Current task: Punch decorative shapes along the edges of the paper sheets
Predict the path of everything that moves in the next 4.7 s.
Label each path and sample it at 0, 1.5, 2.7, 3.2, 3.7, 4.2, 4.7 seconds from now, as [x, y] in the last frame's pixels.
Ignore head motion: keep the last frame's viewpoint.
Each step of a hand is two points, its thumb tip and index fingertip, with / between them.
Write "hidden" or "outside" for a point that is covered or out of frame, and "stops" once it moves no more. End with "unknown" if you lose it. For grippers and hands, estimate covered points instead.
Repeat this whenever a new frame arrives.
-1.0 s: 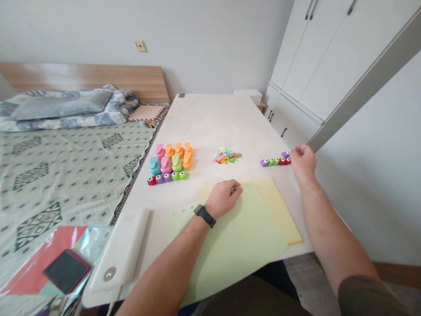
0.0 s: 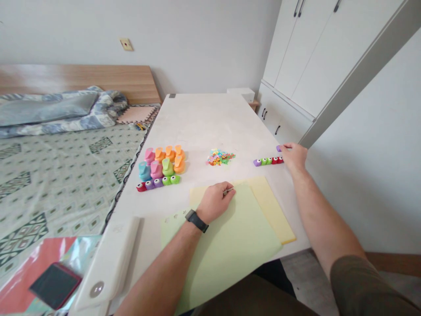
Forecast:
light green paper sheet: [225, 241] [226, 236] [222, 233] [226, 233] [235, 236] stops
small purple craft punch: [280, 148] [246, 167] [246, 170] [247, 169] [248, 168] [246, 170] [246, 171]
left hand: [234, 191]/[234, 193] [231, 187]/[232, 191] [230, 181]/[228, 185] [229, 180]/[226, 185] [232, 182]/[229, 186] stops
right hand: [281, 146]/[281, 146] [250, 166]/[248, 163] [247, 172]/[246, 167] [247, 171]/[247, 166] [247, 171]/[248, 166] [245, 174]/[245, 168] [244, 174]/[245, 170]

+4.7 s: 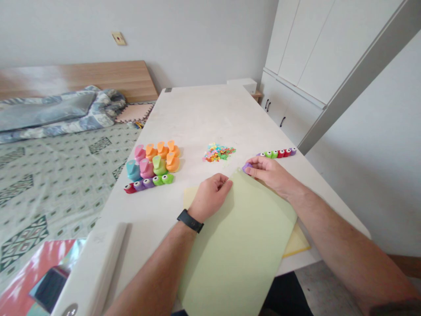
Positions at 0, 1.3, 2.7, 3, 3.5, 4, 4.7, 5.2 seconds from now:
left hand: [232, 182]/[230, 186] [232, 182]/[230, 187] [232, 182]/[231, 187] [232, 183]/[231, 187] [240, 182]/[234, 181] [251, 178]/[238, 183] [249, 179]/[240, 183] [237, 179]/[236, 183]
right hand: [245, 170]/[246, 165] [243, 176]/[242, 168] [241, 177]/[241, 171] [242, 177]/[241, 171] [242, 177]/[241, 171] [245, 179]/[240, 172] [244, 180]/[240, 172] [246, 163]/[246, 163]

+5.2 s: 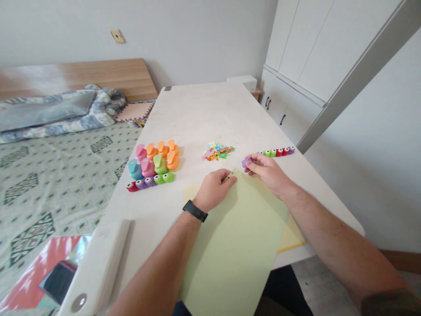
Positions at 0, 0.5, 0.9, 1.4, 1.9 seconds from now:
small purple craft punch: [246, 162] [246, 160] [241, 160] [233, 149] [232, 152]
right hand: [245, 163]/[245, 162] [249, 156]/[245, 161] [243, 157]/[242, 159] [226, 153]/[228, 153] [227, 158]/[228, 155]

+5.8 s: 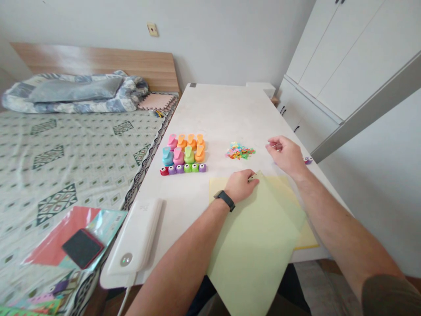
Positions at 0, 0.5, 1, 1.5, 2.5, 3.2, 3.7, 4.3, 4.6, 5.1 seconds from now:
light green paper sheet: [257, 237] [254, 238] [255, 237] [256, 236] [256, 233] [264, 235] [273, 235] stops
small purple craft punch: [278, 161] [278, 161] [279, 158] [267, 166] [267, 168] [269, 168] [266, 170] stops
left hand: [257, 180]/[255, 182] [257, 180]/[255, 182] [258, 180]/[255, 182] [260, 177]/[256, 181] [259, 175]/[254, 179] [263, 174]/[258, 178] [262, 175]/[257, 179] stops
right hand: [268, 146]/[269, 142] [292, 152]/[292, 148] [280, 158]/[280, 157] [270, 166]/[269, 163] [268, 175]/[263, 165] [268, 174]/[264, 164] [268, 173]/[263, 165] [267, 174]/[262, 166] [267, 176]/[261, 168] [266, 179]/[261, 169]

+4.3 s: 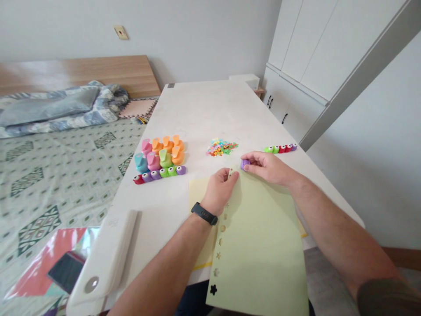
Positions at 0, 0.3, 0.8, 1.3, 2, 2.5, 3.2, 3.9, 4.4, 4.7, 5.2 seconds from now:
small purple craft punch: [245, 164] [244, 166] [245, 167] [245, 167] [245, 168] [244, 169] [244, 170] [244, 168] [246, 158] [247, 156] [238, 152]
left hand: [241, 172]/[238, 177] [241, 172]/[238, 177] [241, 172]/[238, 176] [241, 174]/[239, 177] [241, 173]/[239, 179] [249, 176]/[239, 181] [248, 177]/[240, 179] [248, 177]/[242, 178] [242, 177]/[240, 178] stops
right hand: [244, 168]/[240, 160] [244, 170]/[239, 163] [244, 173]/[240, 164] [244, 175]/[240, 168] [243, 175]/[241, 170] [245, 176]/[240, 172] [246, 177]/[240, 173] [243, 175]/[241, 170] [246, 155]/[243, 159] [249, 153]/[245, 158] [235, 147]/[235, 154]

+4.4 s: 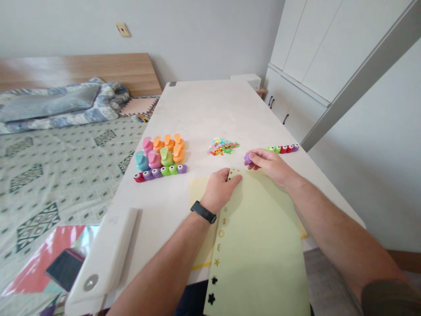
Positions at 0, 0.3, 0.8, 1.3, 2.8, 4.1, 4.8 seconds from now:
small purple craft punch: [248, 158] [249, 155] [240, 152] [239, 150] [235, 145] [232, 146] [223, 143]
right hand: [248, 155]/[245, 159] [251, 152]/[247, 157] [237, 147]/[236, 153] [234, 147]/[235, 151] [233, 141]/[234, 144] [229, 140]/[231, 143] [220, 137]/[221, 141]

